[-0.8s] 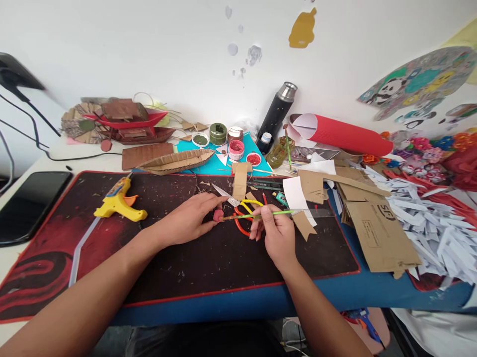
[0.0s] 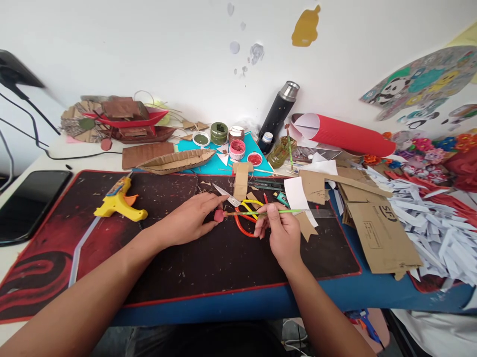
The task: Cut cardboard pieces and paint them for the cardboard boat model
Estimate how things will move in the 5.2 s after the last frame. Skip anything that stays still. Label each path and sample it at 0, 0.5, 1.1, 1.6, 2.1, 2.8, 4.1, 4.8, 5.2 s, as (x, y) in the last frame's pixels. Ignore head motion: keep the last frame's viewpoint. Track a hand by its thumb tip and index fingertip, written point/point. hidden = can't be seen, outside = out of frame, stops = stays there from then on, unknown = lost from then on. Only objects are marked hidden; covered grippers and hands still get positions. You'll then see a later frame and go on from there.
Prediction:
small red-painted cardboard disc: (219, 215) (219, 216) (219, 216) (215, 204) (198, 173) (183, 146) stops
green-handled paintbrush: (262, 213) (263, 213) (264, 215) (272, 222) (265, 236) (266, 236) (263, 142) (251, 147) (253, 146)
left hand: (217, 219)/(232, 199) (217, 219)/(232, 199) (217, 219)/(232, 199) (213, 208)/(221, 180) (188, 141)/(184, 123) (186, 142)/(184, 131) (198, 180)/(201, 190) (198, 179)/(213, 177) (194, 177)/(200, 185)
right hand: (270, 202)/(258, 215) (268, 203)/(256, 214) (270, 204)/(258, 216) (293, 207)/(278, 219) (288, 221)/(271, 233) (286, 220)/(270, 235) (269, 126)/(257, 142) (244, 141)/(247, 144) (251, 166)/(245, 173)

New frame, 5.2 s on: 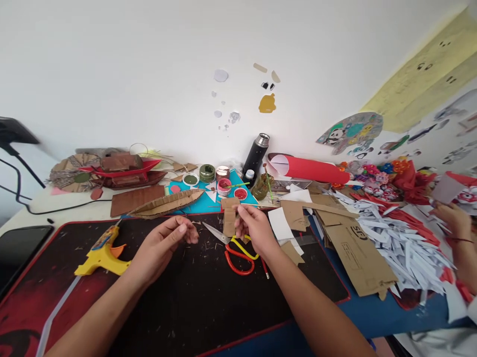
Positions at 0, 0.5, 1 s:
left hand: (188, 223)/(192, 228) (235, 249)/(234, 244) (238, 266)/(243, 265)
right hand: (238, 205)/(232, 210) (260, 267)/(258, 269) (265, 257)/(263, 263)

